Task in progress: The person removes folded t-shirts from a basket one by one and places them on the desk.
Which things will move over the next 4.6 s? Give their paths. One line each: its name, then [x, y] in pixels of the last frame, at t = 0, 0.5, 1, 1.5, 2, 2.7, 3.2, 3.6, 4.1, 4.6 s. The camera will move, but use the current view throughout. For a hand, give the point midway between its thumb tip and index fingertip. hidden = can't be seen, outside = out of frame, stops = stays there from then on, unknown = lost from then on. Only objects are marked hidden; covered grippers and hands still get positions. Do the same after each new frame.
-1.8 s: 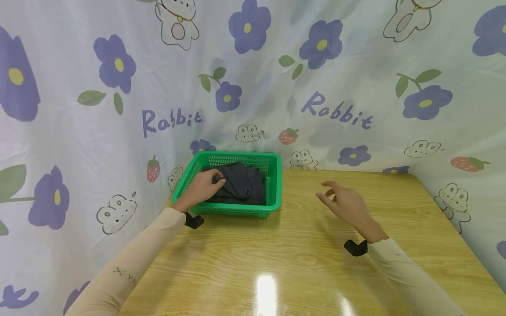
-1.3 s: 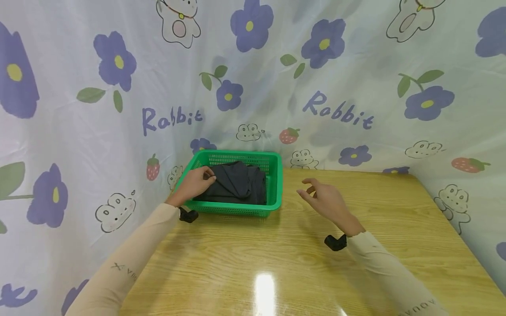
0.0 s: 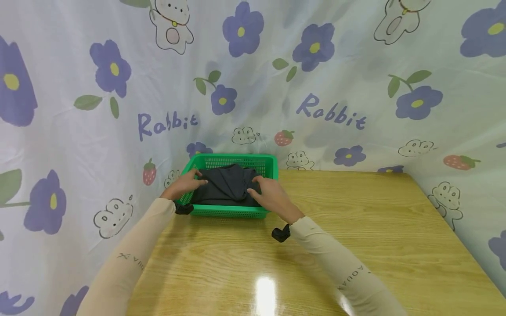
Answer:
right hand: [242, 187] [238, 185] [237, 184] [234, 182] [235, 184] [231, 185] [230, 189] [230, 186] [230, 183] [235, 182]

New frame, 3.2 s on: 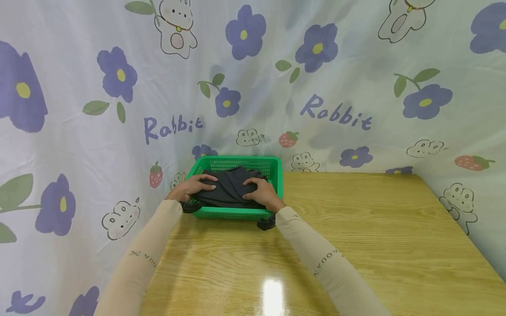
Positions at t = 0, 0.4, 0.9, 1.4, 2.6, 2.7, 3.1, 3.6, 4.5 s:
folded dark gray t-shirt: [230, 187] [230, 186] [229, 183] [233, 183] [253, 179] [255, 179] [266, 178] [280, 178] [307, 177]
left hand: [207, 184] [205, 181] [204, 177] [206, 178] [225, 176] [227, 176] [237, 176] [251, 176] [277, 175]
right hand: [234, 191] [234, 188] [234, 185] [239, 184] [263, 179] [265, 179] [276, 179] [289, 180] [317, 179]

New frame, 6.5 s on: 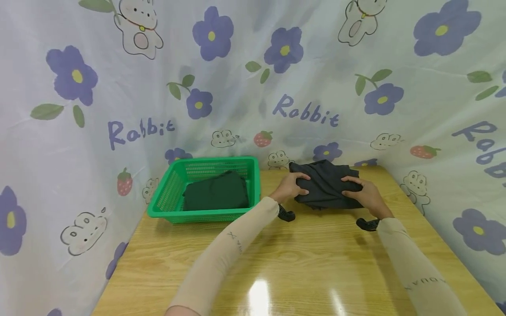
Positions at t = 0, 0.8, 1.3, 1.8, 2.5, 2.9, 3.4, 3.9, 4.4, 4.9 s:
folded dark gray t-shirt: [326, 185] [329, 189] [328, 189] [332, 188] stops
left hand: [302, 186] [304, 186] [303, 188] [306, 189] [300, 188] [299, 184] [284, 176] [257, 172] [231, 169] [209, 172]
right hand: [335, 187] [338, 189] [337, 191] [342, 190] [340, 184] [321, 176] [299, 175] [276, 175] [254, 179] [233, 185]

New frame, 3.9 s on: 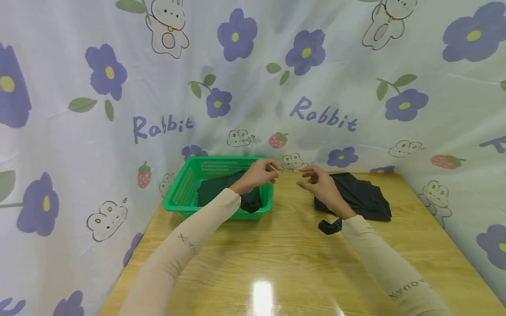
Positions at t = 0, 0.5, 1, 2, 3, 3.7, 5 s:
left hand: [272, 172] [246, 168] [224, 170] [198, 180] [203, 185] stops
right hand: [291, 176] [269, 179] [247, 184] [228, 192] [232, 190] [230, 190] [229, 183]

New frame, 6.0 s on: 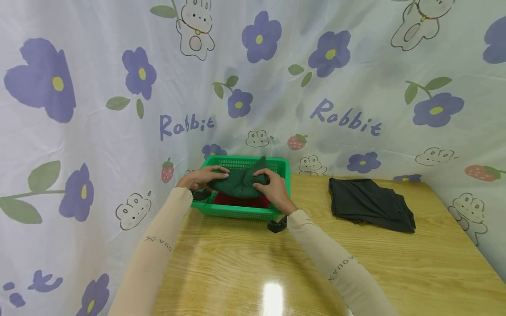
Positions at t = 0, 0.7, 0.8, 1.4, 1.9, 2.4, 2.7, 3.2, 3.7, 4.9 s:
folded dark green t-shirt: [241, 182] [251, 178] [252, 178] [262, 179] [270, 181] [281, 183] [292, 186] [308, 193] [321, 199] [344, 221]
left hand: [219, 174] [228, 174] [229, 174] [234, 177] [243, 179] [253, 181] [263, 184] [279, 191] [292, 197] [316, 221]
right hand: [245, 180] [260, 176] [263, 176] [274, 179] [285, 181] [296, 184] [307, 188] [323, 196] [336, 204] [362, 227]

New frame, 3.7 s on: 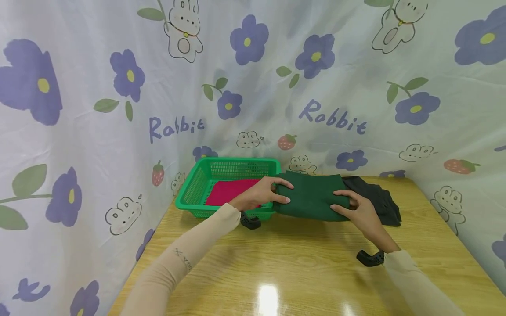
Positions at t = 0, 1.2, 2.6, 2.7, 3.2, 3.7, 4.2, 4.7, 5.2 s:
folded dark green t-shirt: [311, 197] [334, 217] [335, 232] [335, 233] [335, 236] stops
left hand: [284, 195] [307, 218] [307, 234] [307, 235] [305, 239] [305, 239] [306, 236] [305, 219] [289, 199]
right hand: [326, 201] [351, 222] [351, 237] [351, 238] [353, 242] [357, 241] [359, 229] [343, 221] [319, 210]

